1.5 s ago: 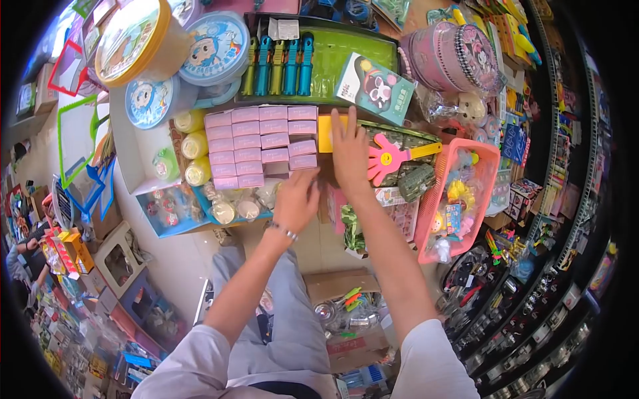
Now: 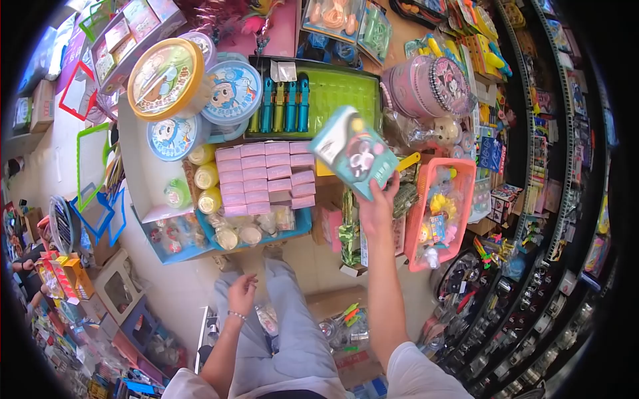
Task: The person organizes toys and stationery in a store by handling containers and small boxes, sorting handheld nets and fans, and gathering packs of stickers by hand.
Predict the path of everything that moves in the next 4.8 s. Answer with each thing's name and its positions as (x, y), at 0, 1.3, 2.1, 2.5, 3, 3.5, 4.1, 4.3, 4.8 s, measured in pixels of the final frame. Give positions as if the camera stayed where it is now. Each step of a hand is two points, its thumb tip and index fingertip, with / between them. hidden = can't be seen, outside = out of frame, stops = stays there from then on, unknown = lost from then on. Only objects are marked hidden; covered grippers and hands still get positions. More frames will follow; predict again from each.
teal panda box: (354, 153) (339, 101) stops
left hand: (251, 283)/(254, 276) (213, 323)/(221, 323) unknown
right hand: (372, 180)/(393, 170) (349, 336)/(348, 331) unknown

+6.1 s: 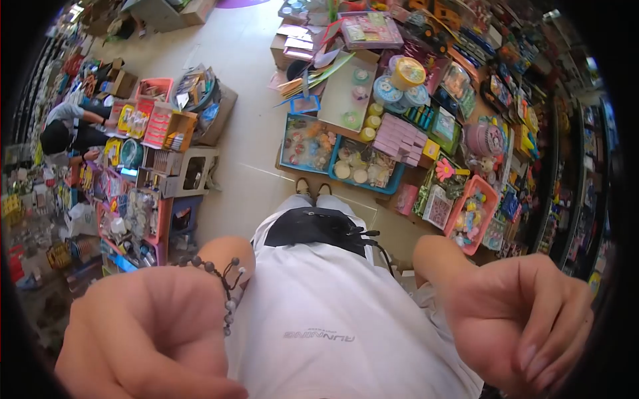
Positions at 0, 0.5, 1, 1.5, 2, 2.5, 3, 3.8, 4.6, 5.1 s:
red-framed handheld net: (329, 38) (329, 38) (329, 38) (329, 38) (329, 38) (329, 38) (289, 85) (289, 70) (266, 70) (303, 26)
lavender fan-shaped swatter: hidden hidden (330, 62) (330, 62) (330, 62) (325, 58) (291, 100) (287, 86) (292, 89) hidden

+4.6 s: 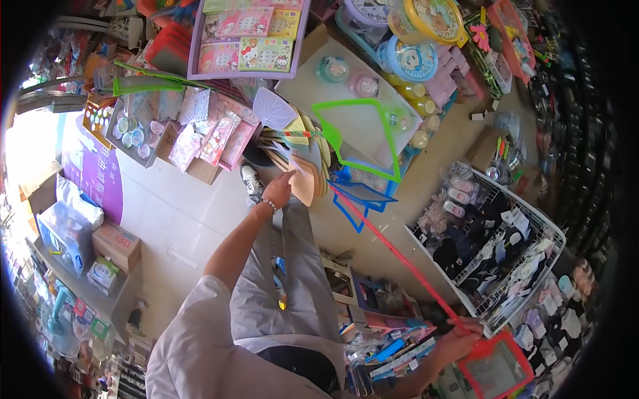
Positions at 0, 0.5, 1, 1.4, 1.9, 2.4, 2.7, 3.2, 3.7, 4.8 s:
red-framed handheld net: (494, 367) (518, 378) (476, 358) (413, 314) (293, 238) (279, 231) (269, 232) (322, 246) (332, 236) hidden
green-framed handheld net: (359, 137) (359, 137) (293, 139) (206, 296) (200, 258) (227, 244) (258, 248) (321, 242) (336, 245) (384, 241)
bunch of blue handheld nets: (360, 198) (360, 198) (360, 198) (360, 198) (360, 198) (360, 198) (360, 198) (360, 198) (365, 184) (331, 167)
left hand: (288, 183)/(293, 173) (309, 147)/(308, 138) (278, 138)/(272, 125) (248, 224)/(246, 226) (231, 201)/(229, 200) (249, 201)/(245, 200) (271, 205)/(268, 197) (295, 217)/(298, 204) (307, 215)/(314, 209) (329, 192)/(334, 185)
right hand: (478, 330)/(465, 324) (494, 347)/(476, 334) (429, 310)/(417, 305) (354, 258)/(348, 255) (280, 211)/(277, 201) (275, 206)/(273, 197) (272, 203)/(266, 190) (303, 236)/(303, 220) (363, 210)/(390, 186) (325, 185)/(338, 164)

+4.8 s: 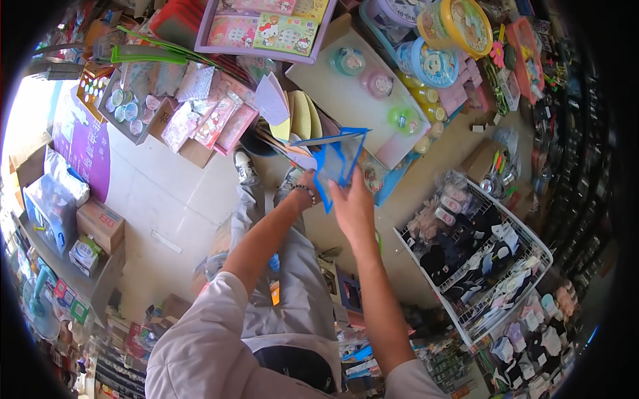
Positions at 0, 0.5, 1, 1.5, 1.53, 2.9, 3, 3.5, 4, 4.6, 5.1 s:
red-framed handheld net: hidden (354, 231) (352, 208) (342, 221) stops
green-framed handheld net: (377, 242) (356, 231) (361, 215) (348, 225) stops
bunch of blue handheld nets: (337, 163) (356, 167) stops
square pink sticker pack: hidden hidden hidden hidden hidden (230, 161) (230, 161) (230, 161) (230, 161) (239, 155) (183, 189)
left hand: (327, 188)/(333, 181) (309, 185)/(319, 175) (328, 175)/(332, 166) (218, 243)/(221, 229) (212, 244)/(215, 231) (119, 260)/(122, 261) (117, 257)/(118, 257) (86, 280)/(86, 281) (122, 182)/(121, 181) (138, 176)/(141, 168) (157, 198)/(167, 183)
right hand: (332, 182)/(348, 161) (369, 216)/(377, 199) (397, 199)/(408, 184) (347, 254)/(348, 239) (333, 262)/(330, 248) (149, 272)/(162, 268) (153, 272)/(170, 272) (139, 284)/(150, 289) (217, 185)/(222, 184) (241, 157)/(255, 157) (193, 196)/(189, 198)

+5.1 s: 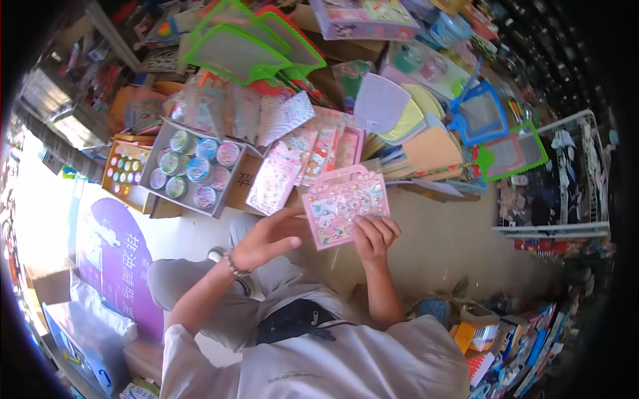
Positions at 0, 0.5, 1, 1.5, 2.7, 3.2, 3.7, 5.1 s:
square pink sticker pack: (345, 207) (216, 200) (228, 208) (278, 223) (269, 224) (265, 216) (266, 206) (268, 194)
long pink sticker pack: (275, 179) (275, 179) (278, 184) (282, 239) (272, 214) (262, 210) (259, 202) (269, 199)
pastel pink sticker pack: (301, 145) (301, 145) (301, 145) (301, 145) (268, 174) (256, 171) (249, 166) hidden
red Hello Kitty sticker pack: (323, 150) (323, 150) (323, 150) (323, 150) (323, 150) (309, 148) (337, 166) (301, 190)
left hand: (300, 239)/(309, 214) (214, 217)/(203, 228) (220, 220)/(215, 222) (256, 224)/(264, 220) (258, 228)/(258, 215) (250, 221)/(250, 210) (243, 210)/(250, 206) (258, 208)/(266, 204)
right hand: (356, 222)/(353, 226) (313, 205)/(310, 197) (285, 193)/(283, 198) (303, 218)/(297, 219) (294, 215)/(283, 213) (315, 152)/(339, 133) (349, 179)/(351, 163) (313, 197)/(316, 181)

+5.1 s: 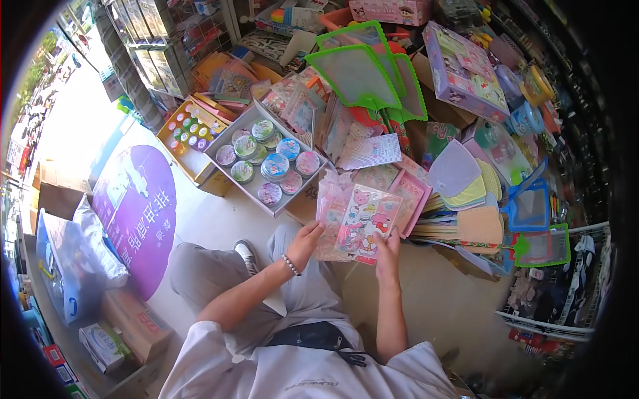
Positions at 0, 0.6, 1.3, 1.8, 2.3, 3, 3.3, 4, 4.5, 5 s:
square pink sticker pack: (333, 214) (338, 210) (371, 205) (378, 207) (383, 194) (352, 188) stops
long pink sticker pack: (333, 219) (336, 215) (333, 214) (344, 230) (356, 229) (320, 223) (325, 234) (310, 231) (294, 220) (297, 217)
red Hello Kitty sticker pack: (367, 223) (394, 197) (368, 239) (368, 239) hidden hidden hidden hidden hidden hidden
stack of small sticker packs: hidden hidden hidden hidden hidden (340, 130) (335, 136) (327, 126) (337, 102) (322, 137)
left hand: (321, 224)/(328, 223) (328, 224)/(329, 220) (322, 220)/(326, 213) (332, 252)/(339, 236) (341, 246)/(351, 232) (309, 226)/(296, 202) (314, 234)/(306, 214) (299, 232)/(303, 218) (280, 226)/(291, 207) (282, 223)/(289, 201)
right hand: (375, 234)/(382, 220) (403, 210)/(422, 190) (388, 206)/(396, 201) (385, 215)/(400, 208) (389, 213)/(402, 198) (386, 170)/(391, 154) (332, 130)/(320, 121) (339, 128)/(328, 125) (339, 111)/(333, 99) (331, 142)/(320, 123)

